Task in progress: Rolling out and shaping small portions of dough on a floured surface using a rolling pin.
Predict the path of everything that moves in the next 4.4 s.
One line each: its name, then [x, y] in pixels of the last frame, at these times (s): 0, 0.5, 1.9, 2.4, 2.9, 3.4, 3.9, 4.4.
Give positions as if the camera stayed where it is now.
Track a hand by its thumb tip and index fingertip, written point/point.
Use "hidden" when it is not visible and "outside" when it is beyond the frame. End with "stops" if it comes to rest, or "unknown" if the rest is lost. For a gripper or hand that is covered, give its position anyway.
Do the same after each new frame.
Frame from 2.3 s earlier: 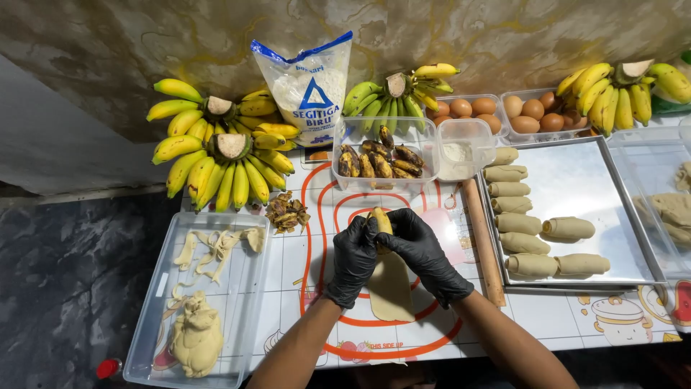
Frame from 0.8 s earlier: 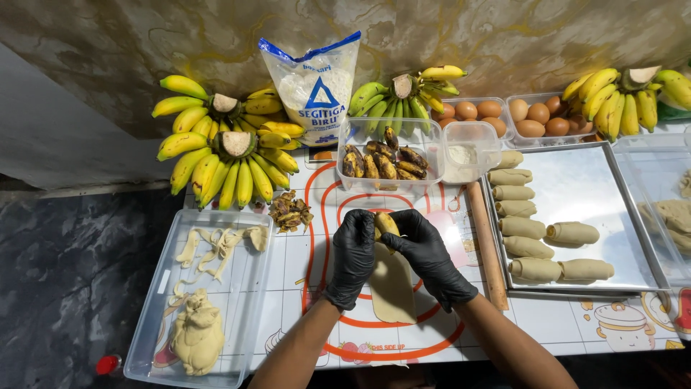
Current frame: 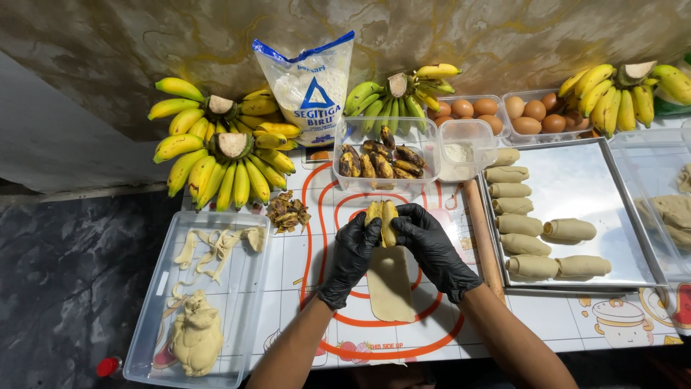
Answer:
left hand: [379, 221]/[376, 232] [381, 225]/[380, 227] [380, 226]/[374, 217] [380, 218]/[374, 218] [380, 217]/[379, 220] [374, 216]/[374, 216] [383, 224]/[378, 219] [389, 227]/[384, 220]
right hand: [391, 221]/[392, 213] [396, 217]/[397, 209] [389, 228]/[394, 210] [377, 231]/[385, 215] [381, 231]/[384, 216] [387, 227]/[384, 217] [382, 227]/[385, 214] [384, 233]/[384, 219]

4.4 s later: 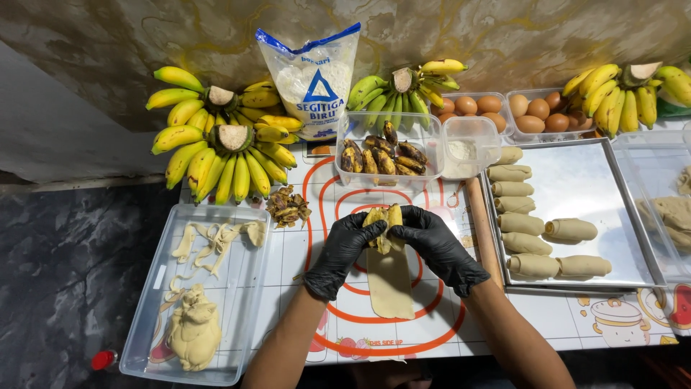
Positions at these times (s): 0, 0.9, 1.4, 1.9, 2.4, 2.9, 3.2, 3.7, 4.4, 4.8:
small ripe banana: [395, 224] [398, 221] [396, 218] [400, 218] [411, 207] [416, 199] [434, 192] [419, 196] [409, 200] [400, 210]
banana peel: [378, 226] [380, 224] [377, 220] [378, 222] [374, 216] [370, 214] [352, 206] [307, 192] [282, 192] [285, 204]
left hand: [392, 223]/[387, 216] [385, 218]/[384, 211] [385, 225]/[379, 223] [386, 221]/[379, 216] [378, 213]/[369, 209] [381, 217]/[373, 203] [353, 202]/[345, 192] [300, 186]/[295, 183] [320, 215]/[298, 189] [379, 215]/[368, 198]
right hand: [387, 230]/[387, 216] [398, 223]/[394, 210] [382, 231]/[389, 210] [397, 223]/[397, 211] [411, 208]/[411, 191] [419, 203]/[425, 188] [438, 193]/[444, 177] [420, 198]/[427, 184] [410, 204]/[415, 186] [402, 215]/[404, 193]

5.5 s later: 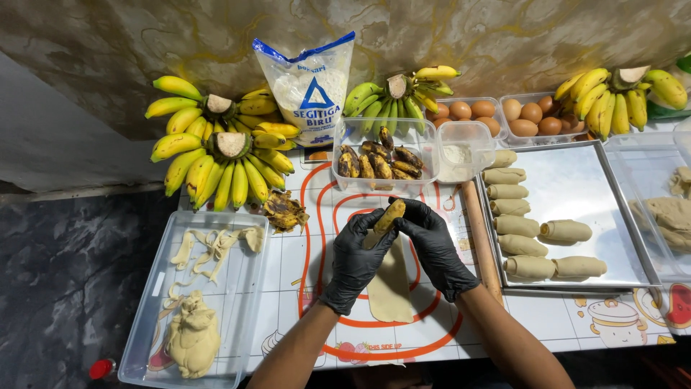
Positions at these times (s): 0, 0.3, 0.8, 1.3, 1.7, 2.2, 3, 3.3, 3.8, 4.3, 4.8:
small ripe banana: [387, 219] [388, 215] [389, 216] [390, 217] [389, 220] [394, 218] [391, 308] [391, 309] [391, 306] stops
left hand: [395, 228]/[381, 211] [390, 227]/[378, 210] [385, 225]/[374, 208] [384, 226]/[375, 208] [385, 228]/[376, 208] [380, 222]/[374, 200] [374, 313]/[372, 297] [384, 319]/[381, 313] [378, 318]/[389, 309] [377, 318]/[380, 307] [386, 314]/[383, 290]
right hand: [394, 220]/[397, 199] [391, 220]/[393, 197] [391, 228]/[397, 198] [392, 225]/[395, 200] [391, 231]/[395, 201] [395, 226]/[398, 206] [394, 317]/[395, 297] [397, 318]/[395, 298] [414, 309]/[397, 294] [409, 305]/[397, 295] [406, 307]/[396, 290]

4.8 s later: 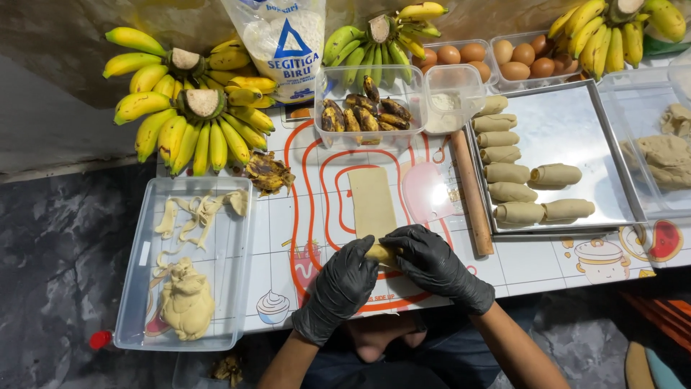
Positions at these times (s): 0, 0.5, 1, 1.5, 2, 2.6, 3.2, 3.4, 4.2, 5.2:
flat dough strip: [374, 215] [373, 215] [371, 214] [371, 215] [369, 214] [368, 216] [368, 213] [368, 213] [360, 202] [355, 190]
left hand: [376, 264]/[372, 241] [378, 268]/[375, 244] [373, 266]/[376, 249] [376, 268]/[377, 247] [376, 261]/[380, 241] [373, 259]/[377, 239] [372, 256]/[372, 234] [373, 255]/[371, 230] [382, 224]/[368, 179] [373, 177]/[362, 170]
right hand: [395, 256]/[385, 241] [388, 266]/[388, 245] [389, 269]/[387, 251] [391, 264]/[387, 248] [392, 253]/[381, 240] [405, 266]/[398, 232] [387, 251]/[380, 238] [385, 253]/[378, 232] [376, 203]/[376, 190] [363, 184]/[366, 165]

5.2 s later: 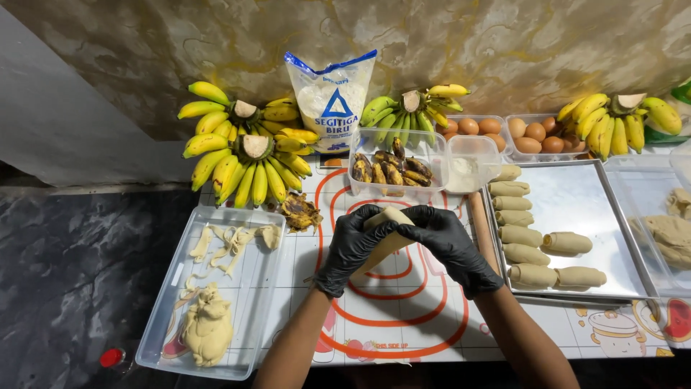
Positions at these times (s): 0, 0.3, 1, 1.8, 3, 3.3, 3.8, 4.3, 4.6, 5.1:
flat dough strip: [387, 234] [384, 242] [382, 246] [381, 247] [384, 251] [382, 250] [386, 248] [385, 241] stops
left hand: [399, 225]/[390, 218] [398, 231]/[393, 220] [396, 238]/[388, 234] [391, 249]/[384, 241] [402, 243]/[394, 240] [393, 242]/[389, 240] [392, 243]/[389, 237] [390, 237]/[382, 237] stops
right hand: [391, 230]/[394, 214] [398, 236]/[398, 222] [392, 247]/[394, 226] [398, 241]/[397, 226] [403, 238]/[401, 217] [403, 239]/[398, 218] [407, 239]/[395, 226] [397, 241]/[395, 219] [395, 250]/[393, 225] [390, 247]/[392, 220]

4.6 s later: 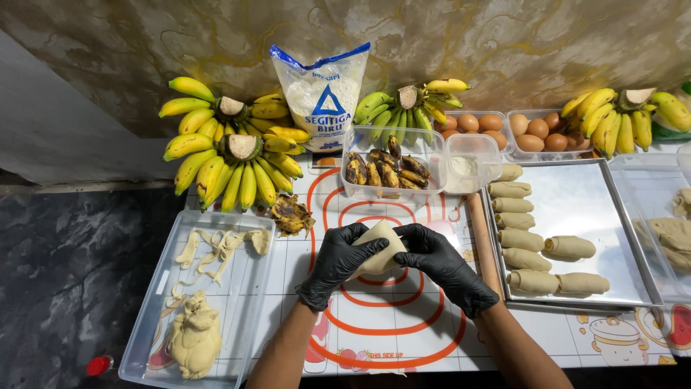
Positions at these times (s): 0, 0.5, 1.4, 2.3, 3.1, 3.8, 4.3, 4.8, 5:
flat dough strip: [379, 249] [379, 249] [387, 247] [388, 257] [393, 247] stops
right hand: [390, 260]/[389, 232] [386, 256]/[387, 226] [396, 253]/[393, 228] [399, 249]/[396, 226] [400, 243]/[400, 222] [408, 237]/[408, 227] [404, 236]/[397, 225] [400, 245]/[397, 227] [402, 239]/[401, 229]

